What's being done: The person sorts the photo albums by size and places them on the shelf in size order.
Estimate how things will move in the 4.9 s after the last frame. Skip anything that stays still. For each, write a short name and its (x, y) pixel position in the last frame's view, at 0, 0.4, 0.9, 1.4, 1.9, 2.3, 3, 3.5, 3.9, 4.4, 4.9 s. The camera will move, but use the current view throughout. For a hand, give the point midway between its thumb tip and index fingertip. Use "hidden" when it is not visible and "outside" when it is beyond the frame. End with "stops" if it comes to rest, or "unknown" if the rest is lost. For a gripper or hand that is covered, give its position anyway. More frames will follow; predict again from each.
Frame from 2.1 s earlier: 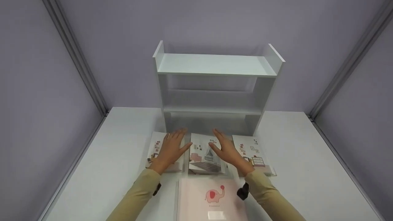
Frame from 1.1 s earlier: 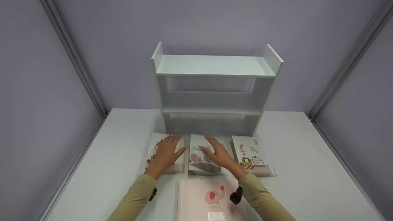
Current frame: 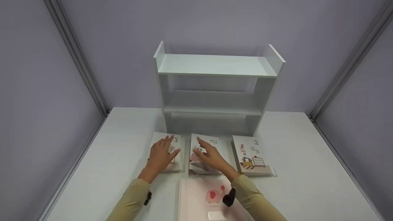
left hand: (177, 142) (173, 142) (168, 142) (163, 142) (159, 144) (157, 146) (154, 150) (154, 151) (156, 150) stops
right hand: (196, 143) (193, 146) (189, 148) (185, 149) (182, 149) (180, 151) (175, 158) stops

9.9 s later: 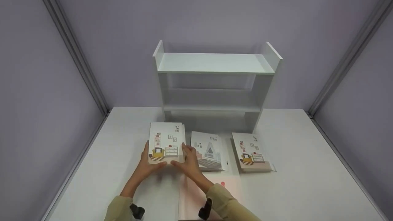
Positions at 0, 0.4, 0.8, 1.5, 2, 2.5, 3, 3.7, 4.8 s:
small photo album with yellow armchair cover: (167, 143) (169, 142) (170, 141) (173, 139) (174, 138) (175, 137) (175, 134) (176, 130) (177, 126)
right hand: (178, 150) (180, 150) (181, 149) (184, 148) (185, 147) (186, 146) (187, 144) (188, 140) (190, 138)

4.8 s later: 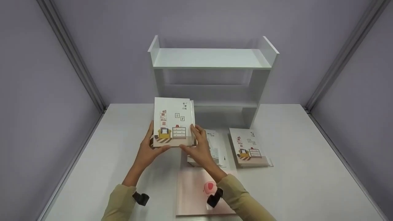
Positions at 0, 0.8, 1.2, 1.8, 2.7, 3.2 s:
small photo album with yellow armchair cover: (174, 122) (175, 117) (174, 115) (175, 111) (176, 107) (176, 104)
left hand: (163, 132) (163, 128) (162, 126) (162, 123) (163, 119) (164, 116)
right hand: (186, 134) (187, 129) (187, 127) (187, 124) (189, 120) (190, 118)

